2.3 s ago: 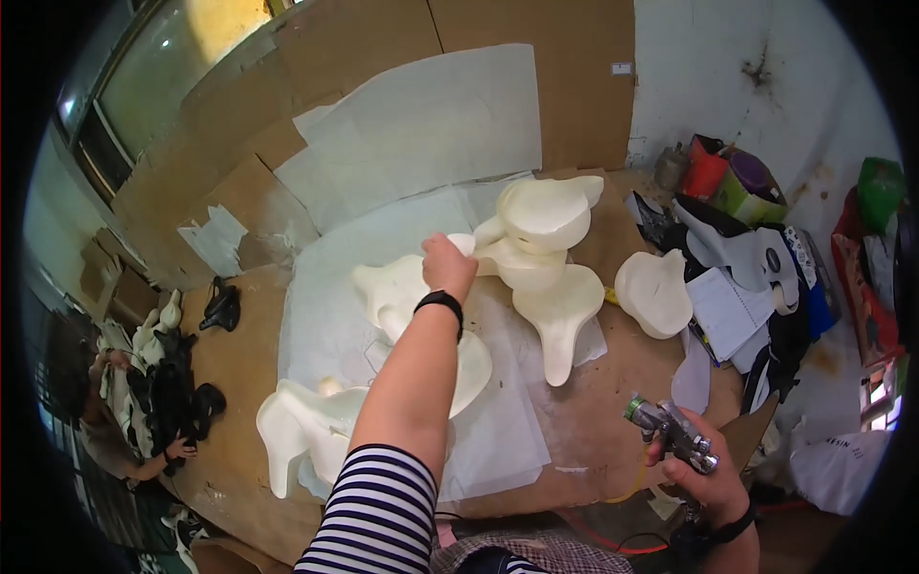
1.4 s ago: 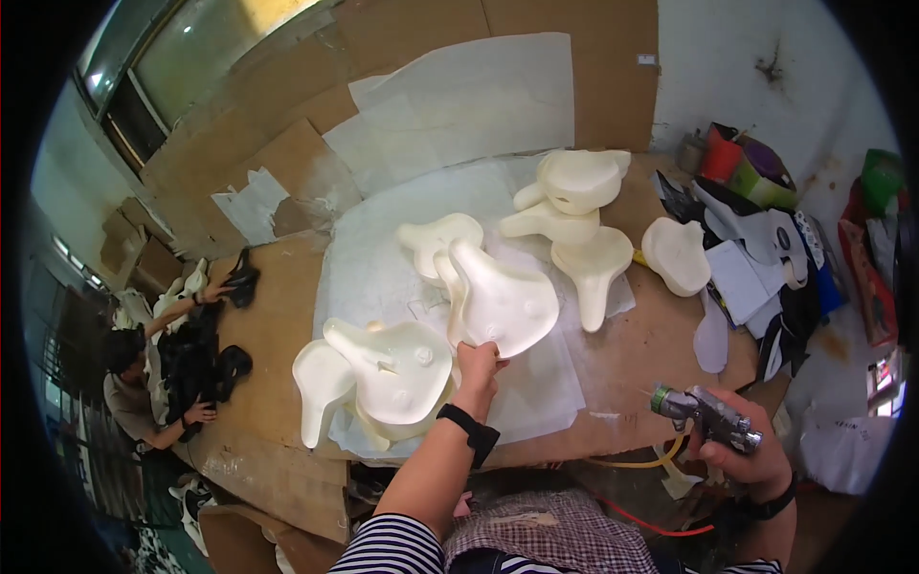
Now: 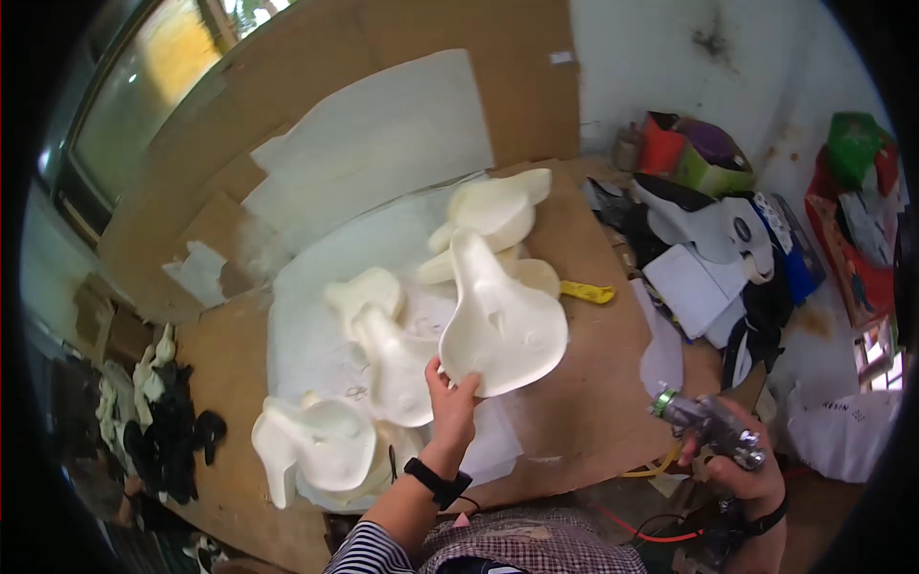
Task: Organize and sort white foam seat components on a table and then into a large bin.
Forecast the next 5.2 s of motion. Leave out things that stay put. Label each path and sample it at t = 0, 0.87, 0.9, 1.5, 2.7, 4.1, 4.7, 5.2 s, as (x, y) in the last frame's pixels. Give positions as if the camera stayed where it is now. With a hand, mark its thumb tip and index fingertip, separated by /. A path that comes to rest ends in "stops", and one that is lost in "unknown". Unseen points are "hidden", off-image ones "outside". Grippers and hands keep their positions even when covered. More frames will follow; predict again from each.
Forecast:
metal spray gun: (711, 426) (674, 362) (681, 358) (709, 312) (674, 395) (691, 502) (707, 517) (730, 500)
white foam seat: (500, 327) (390, 381) (382, 375) stops
white foam seat: (500, 205) (500, 205) (500, 205) (479, 219) (527, 293) (436, 357) (332, 344) (320, 355)
white foam seat: hidden hidden hidden hidden (591, 331) (562, 366) stops
left hand: (476, 375)/(446, 353) (380, 419)/(356, 406) (370, 418)/(350, 405) (475, 221)/(470, 225) (566, 325)/(544, 305) (404, 396)/(395, 385) (313, 389)/(312, 388) (398, 357)/(383, 333)
right hand: (710, 473)/(704, 401) (686, 414)/(670, 328) (688, 406)/(671, 327) (719, 332)/(703, 298) (666, 422)/(666, 377) (683, 561)/(698, 453) (693, 559)/(707, 483) (715, 545)/(732, 460)

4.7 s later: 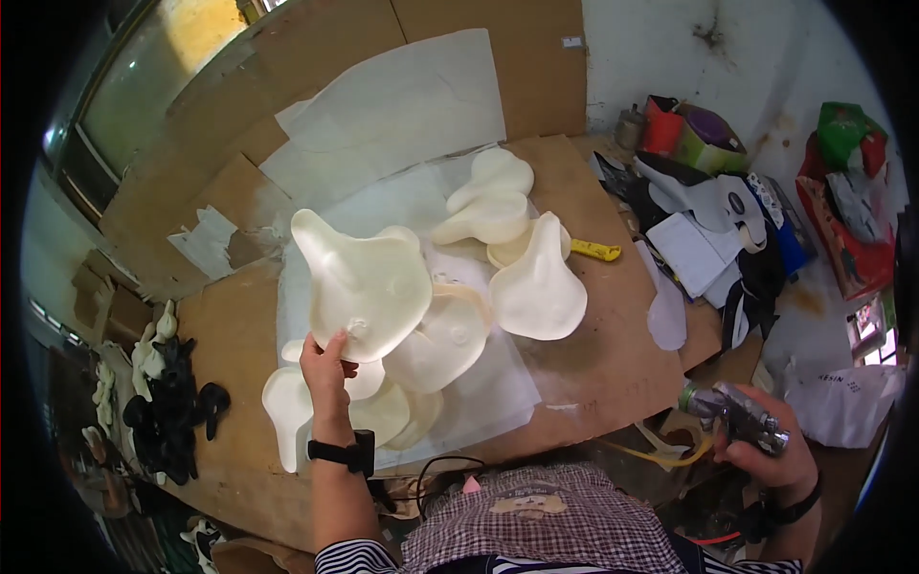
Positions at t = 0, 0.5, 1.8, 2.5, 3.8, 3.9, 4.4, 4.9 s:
metal spray gun: (735, 416) (752, 398) (753, 267) (734, 207) (697, 236) (695, 234) (682, 243) (673, 297)
white foam seat: (495, 175) (495, 175) (495, 175) (495, 175) (497, 190) (492, 188) (468, 127) (486, 229)
left hand: (342, 330)/(339, 332) (431, 294)/(415, 273) (486, 263)/(475, 261) (481, 251)/(474, 234) (452, 230)/(438, 223) (450, 233)/(436, 227) (398, 124)/(382, 133) (449, 225)/(426, 228)
right hand: (731, 456)/(728, 387) (749, 437)/(746, 368) (769, 286)/(742, 256) (755, 220)/(732, 201) (703, 243)/(689, 233) (699, 241)/(685, 233) (692, 254)/(671, 240) (683, 322)/(662, 283)

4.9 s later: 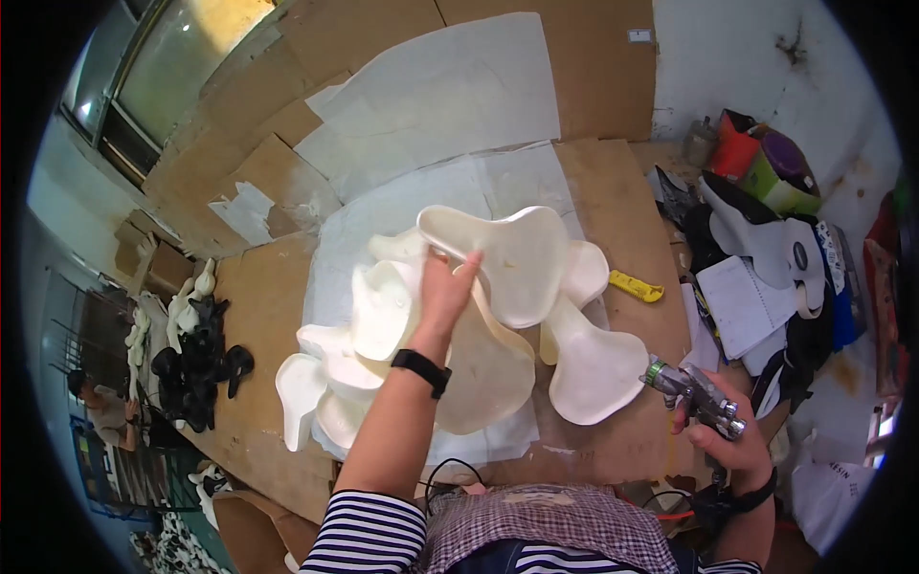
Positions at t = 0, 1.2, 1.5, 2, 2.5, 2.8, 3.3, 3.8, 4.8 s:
metal spray gun: (695, 396) (723, 422) (705, 391) (727, 404) (752, 387) (746, 434) outside (691, 463) (635, 432)
white foam seat: hidden (459, 294) (417, 263) stops
white foam seat: (593, 369) (593, 369) (593, 369) (593, 369) (593, 369) (593, 369) (593, 369) (593, 369) (595, 347)
white foam seat: (510, 258) (468, 384) (468, 384) (468, 384) (468, 384) (468, 384) (468, 384) (468, 384) (539, 427)
white foam seat: (582, 273) (582, 273) (582, 273) (566, 271) (574, 227) (597, 204) (490, 314) (477, 354) (495, 358)
left hand: (472, 245)/(450, 242) (427, 314)/(428, 295) (362, 221)/(345, 199) (587, 282)/(595, 287) (589, 251)/(601, 245) (556, 250)/(560, 226) (436, 327)/(441, 306) (420, 368)/(424, 345) (488, 428)/(471, 383)
right hand: (693, 433)/(691, 371) (711, 454)/(716, 381) (694, 422)/(701, 361) (710, 427)/(720, 388) (739, 411)/(745, 372) (729, 463)/(744, 400) outside/(671, 525) (669, 475)/(699, 431) (616, 380)/(622, 347)

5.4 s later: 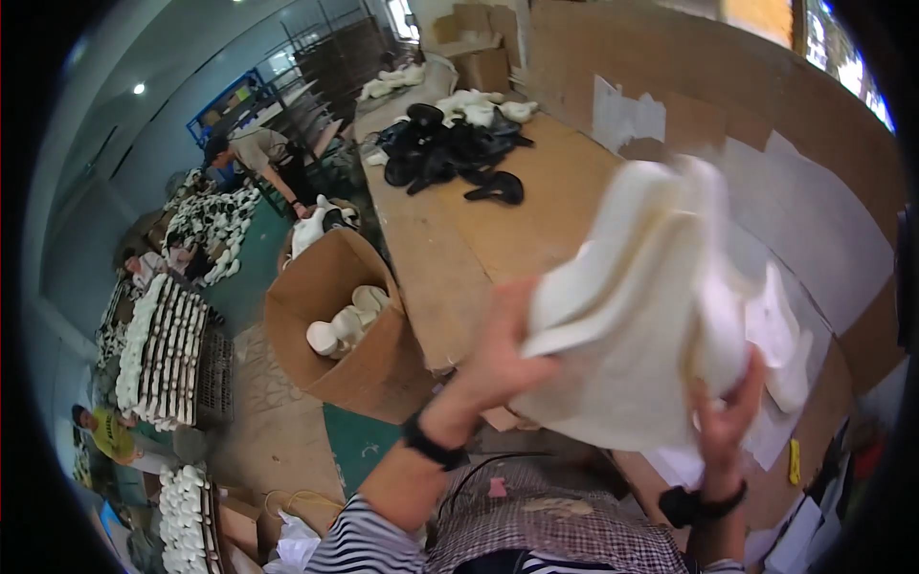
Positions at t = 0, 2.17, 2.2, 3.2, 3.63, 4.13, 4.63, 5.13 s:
white foam seat: (783, 344) (783, 344) (783, 344) (788, 360) (779, 380) (741, 395) (790, 360) (782, 311)
white foam seat: hidden hidden hidden (734, 295) (734, 295) (734, 295) (719, 286) (725, 330)
left hand: (555, 365)/(541, 281) (618, 297)/(611, 280) (612, 296)/(604, 279) (513, 343)/(514, 338) (589, 351)/(590, 343) (685, 347)/(682, 349) (732, 329)/(731, 326) (723, 305)/(719, 304)
right hand: (693, 389)/(742, 344) (692, 304)/(707, 267) (682, 300)/(696, 263) (764, 378)/(772, 379) (794, 397)/(785, 402) (770, 428)/(773, 419) (811, 393)/(812, 382) (807, 343)/(801, 342)

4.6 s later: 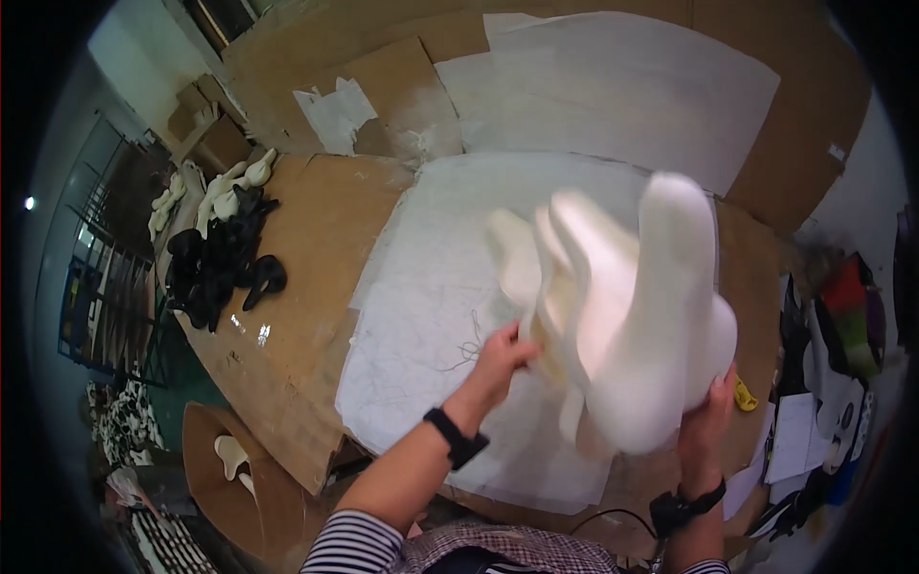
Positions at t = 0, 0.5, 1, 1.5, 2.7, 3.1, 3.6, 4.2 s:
metal spray gun: (688, 508) (688, 508) (688, 508) (688, 508) (268, 505) outside outside outside
white foam seat: (661, 330) (624, 241) (199, 447) hidden hidden hidden hidden hidden
white foam seat: (517, 258) (566, 285) hidden hidden hidden hidden hidden hidden
left hand: (537, 345)/(544, 327) (528, 291)/(527, 284) (241, 495)/(250, 479) (226, 495)/(238, 495) (290, 544)/(295, 535) (258, 571)/(259, 558) outside outside
right hand: (713, 375)/(714, 340) (683, 273)/(675, 261) (241, 446)/(239, 402) (586, 466)/(612, 445) (281, 517)/(273, 490) outside outside (247, 535)/(247, 524)

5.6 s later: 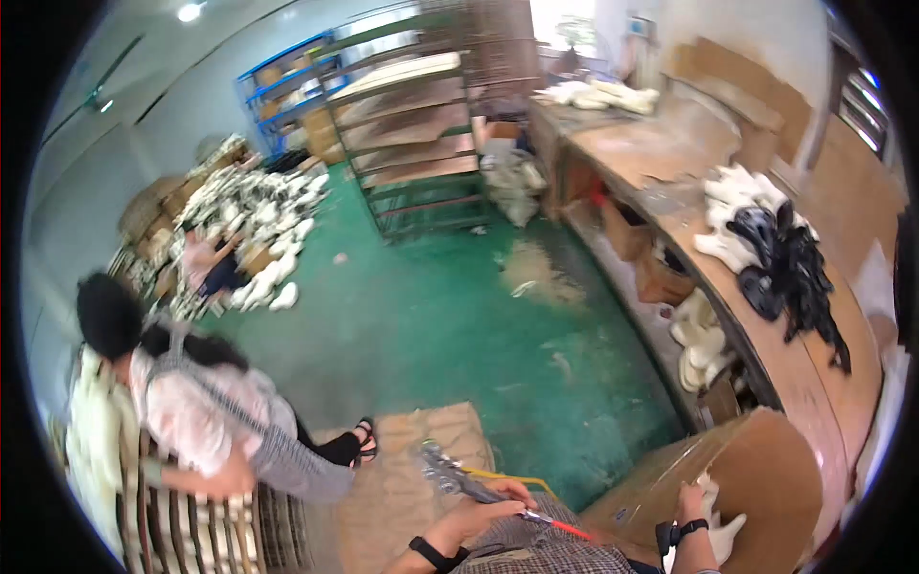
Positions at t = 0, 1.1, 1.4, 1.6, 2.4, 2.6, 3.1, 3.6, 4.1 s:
metal spray gun: (462, 481) (699, 368) (680, 445) (573, 512) (522, 461) outside (780, 448) hidden hidden
large cardboard box: (718, 502) (713, 455) (713, 455) (683, 477) (669, 457) (653, 417) (550, 272) (545, 252) (539, 251)
left hand: (520, 507)/(528, 497) (677, 390)/(664, 394) (654, 405)/(649, 411) (717, 351)/(712, 337) (703, 329)/(693, 325) (641, 281)/(634, 277) (441, 232)/(439, 235) (463, 365)/(461, 370) (466, 372)/(468, 375)
right hand: (679, 483)/(682, 477) (690, 361)/(686, 368) (650, 443)/(658, 441) (542, 521)/(553, 510) (510, 474)/(528, 470) outside (768, 464)/(772, 466) (760, 311)/(765, 296) (579, 303)/(585, 294)

